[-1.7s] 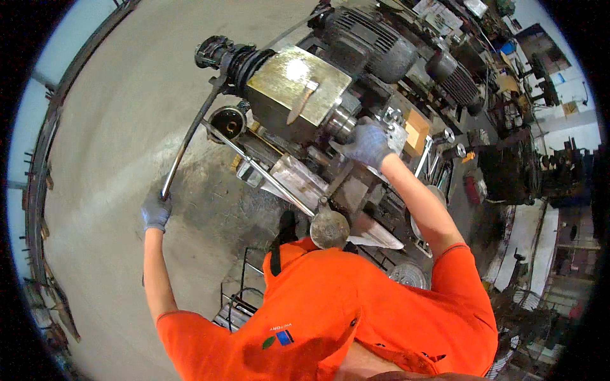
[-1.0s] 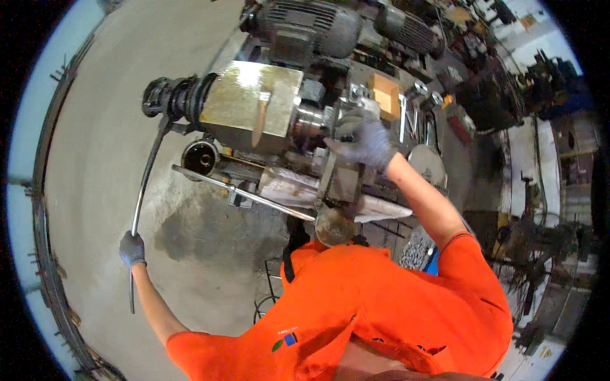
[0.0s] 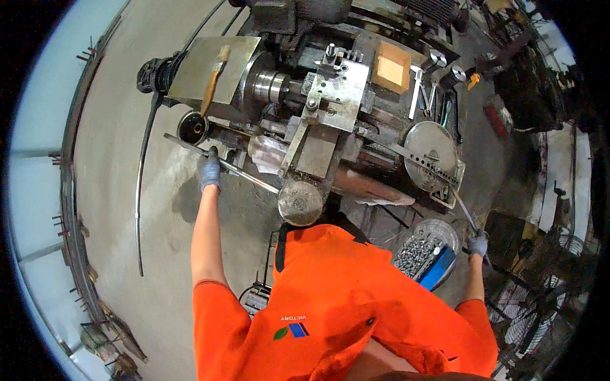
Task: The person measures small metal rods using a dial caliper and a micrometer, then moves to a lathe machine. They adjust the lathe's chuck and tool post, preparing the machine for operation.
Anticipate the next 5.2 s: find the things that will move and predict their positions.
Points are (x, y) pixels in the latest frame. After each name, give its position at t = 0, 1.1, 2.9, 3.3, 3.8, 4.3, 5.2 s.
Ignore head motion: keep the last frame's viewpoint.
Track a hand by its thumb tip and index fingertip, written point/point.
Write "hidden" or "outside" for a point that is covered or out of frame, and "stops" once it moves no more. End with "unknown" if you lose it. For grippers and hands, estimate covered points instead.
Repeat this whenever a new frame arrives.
steel feed lever with disc: (468, 215) (437, 231) (434, 228) (435, 224) (435, 227) (432, 227) (429, 229)
left hand: (214, 148)/(218, 159) (215, 147)/(220, 150) (223, 142)/(228, 150) (219, 142)/(224, 149) (219, 141)/(221, 143) (263, 169)/(267, 164) (292, 152)/(289, 137)
right hand: (470, 235)/(480, 231) (422, 264)/(432, 268) (419, 269)/(427, 273) (422, 266)/(431, 269) (422, 269)/(431, 272) (420, 269)/(429, 273) (411, 265)/(419, 272)

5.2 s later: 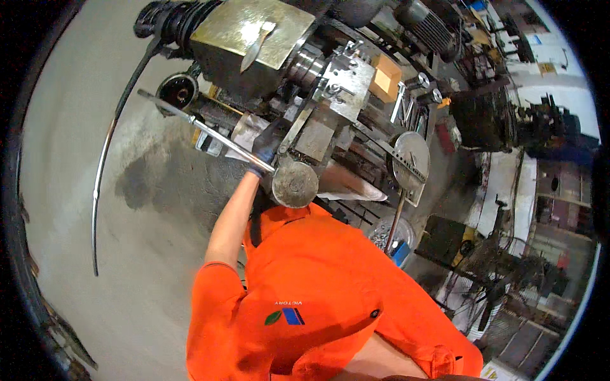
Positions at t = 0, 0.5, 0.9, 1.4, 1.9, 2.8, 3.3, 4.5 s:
steel feed lever with disc: (396, 222) (395, 219) (392, 218) (394, 215) (396, 215) (403, 207) (403, 207) (394, 228)
long dark ring wrench: hidden (429, 125) (429, 125) (429, 125) (429, 125) (429, 128) (429, 130) (405, 258)
left hand: (281, 136)/(279, 120) (241, 160)/(242, 152) (216, 157)/(214, 151) (333, 107)/(313, 91) (331, 102)/(318, 95) (313, 115)/(301, 98) (207, 150)/(206, 157) (228, 117)/(219, 103)
right hand: (377, 255)/(382, 261) (378, 248)/(389, 244) (377, 237)/(382, 233) (400, 224)/(400, 219) (381, 235)/(380, 232) (425, 145)/(429, 149) (420, 142)/(423, 145) (406, 251)/(400, 243)

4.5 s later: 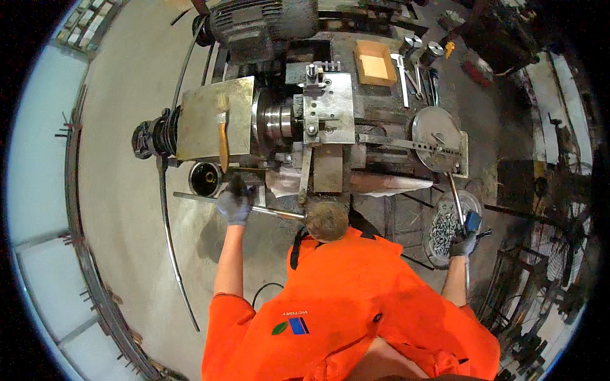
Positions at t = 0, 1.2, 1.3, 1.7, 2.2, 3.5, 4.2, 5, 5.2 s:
steel feed lever with disc: (457, 208) hidden hidden (489, 202) stops
long dark ring wrench: (474, 238) (375, 134) (374, 132) (370, 117) (367, 108) (341, 166) (378, 134) (365, 136) (364, 135)
left hand: (252, 183)/(240, 176) (253, 181)/(252, 176) (253, 182)/(252, 178) (252, 182)/(251, 179) (252, 180)/(249, 176) (252, 180)/(251, 176) (252, 182)/(252, 179) (248, 188)/(248, 189) (251, 193)/(246, 187)
right hand: (475, 227)/(469, 220) (416, 162)/(429, 153) (411, 158)/(429, 148) (422, 133)/(426, 119) (412, 110)/(422, 95) (368, 192)/(362, 213) (390, 186)/(381, 195) (386, 194)/(380, 200) (382, 192)/(379, 201)

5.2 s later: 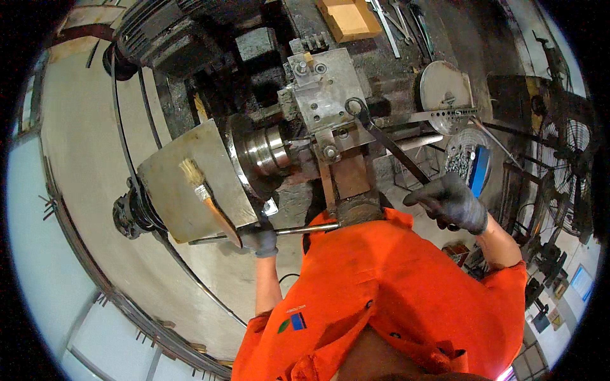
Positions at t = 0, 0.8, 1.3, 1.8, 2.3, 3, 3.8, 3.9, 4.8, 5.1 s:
straight steel lever with round hub: (274, 232) (274, 231) (274, 230) (273, 228) (271, 223) (270, 221) (272, 191) (272, 193) (271, 206) (273, 203)
long dark ring wrench: (393, 150) (390, 157) (387, 161) (432, 183) (407, 166) (388, 150) (374, 254) (382, 239) (371, 83) (378, 102)
left hand: (258, 211)/(250, 205) (256, 211)/(257, 212) (256, 211)/(256, 209) (257, 209)/(254, 206) (256, 200)/(252, 197) (236, 232)/(232, 227) (230, 190)/(236, 184) (231, 194)/(236, 190) (227, 207)/(236, 198) (236, 201)/(240, 195)
right hand: (419, 202)/(413, 206) (415, 204)/(412, 210) (417, 204)/(412, 207) (456, 225)/(436, 226) (436, 183)/(440, 168) (432, 145)/(444, 121) (376, 232)/(404, 222) (397, 219)/(421, 212) (412, 61)/(421, 42) (412, 67)/(405, 43)

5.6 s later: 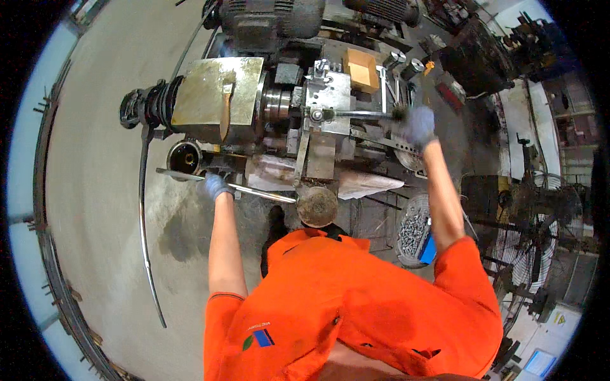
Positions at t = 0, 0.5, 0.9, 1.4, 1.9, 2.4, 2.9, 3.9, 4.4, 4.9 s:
straight steel lever with round hub: (236, 188) (239, 183) (235, 186) (233, 191) (214, 213) (213, 217) (218, 211) stops
steel feed lever with disc: (457, 202) (457, 202) (457, 202) (457, 202) (457, 202) (457, 202) (432, 214) (419, 221) (432, 212) (420, 218)
long dark ring wrench: (368, 115) (381, 128) (378, 133) (442, 124) (429, 105) (423, 103) stops
left hand: (205, 170)/(214, 168) (214, 162)/(220, 159) (209, 165)/(214, 162) (205, 167)/(210, 164) (188, 185)/(188, 184) (188, 186)/(186, 187) (194, 181)/(193, 179) (188, 182)/(190, 180) (202, 184)/(192, 181) (189, 181)/(190, 181)
right hand: (391, 124)/(400, 118) (398, 140)/(407, 139) (384, 149)/(399, 147) (422, 130)/(429, 131) (423, 122)/(431, 129) (453, 188)/(452, 184) (434, 243)/(438, 246) (410, 256)/(416, 260) (429, 244)/(434, 247) (412, 254)/(417, 258)

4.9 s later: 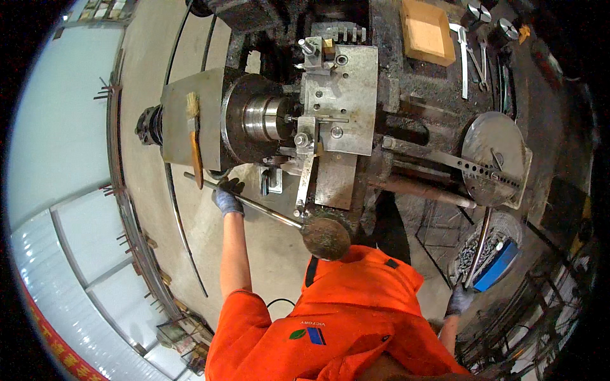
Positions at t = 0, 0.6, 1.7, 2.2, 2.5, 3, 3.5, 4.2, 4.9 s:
steel feed lever with disc: (480, 246) (504, 238) (486, 248) (485, 247) (484, 249) (482, 248) stops
left hand: (222, 178)/(226, 175) (266, 190)/(265, 186) (222, 181)/(228, 177) stops
right hand: (462, 279)/(467, 283) (502, 266)/(507, 267) (471, 284)/(476, 290) (469, 284)/(473, 287) (468, 283)/(473, 289) (467, 282)/(468, 290) (463, 283)/(467, 286) (457, 281)/(465, 287) (457, 283)/(465, 288)

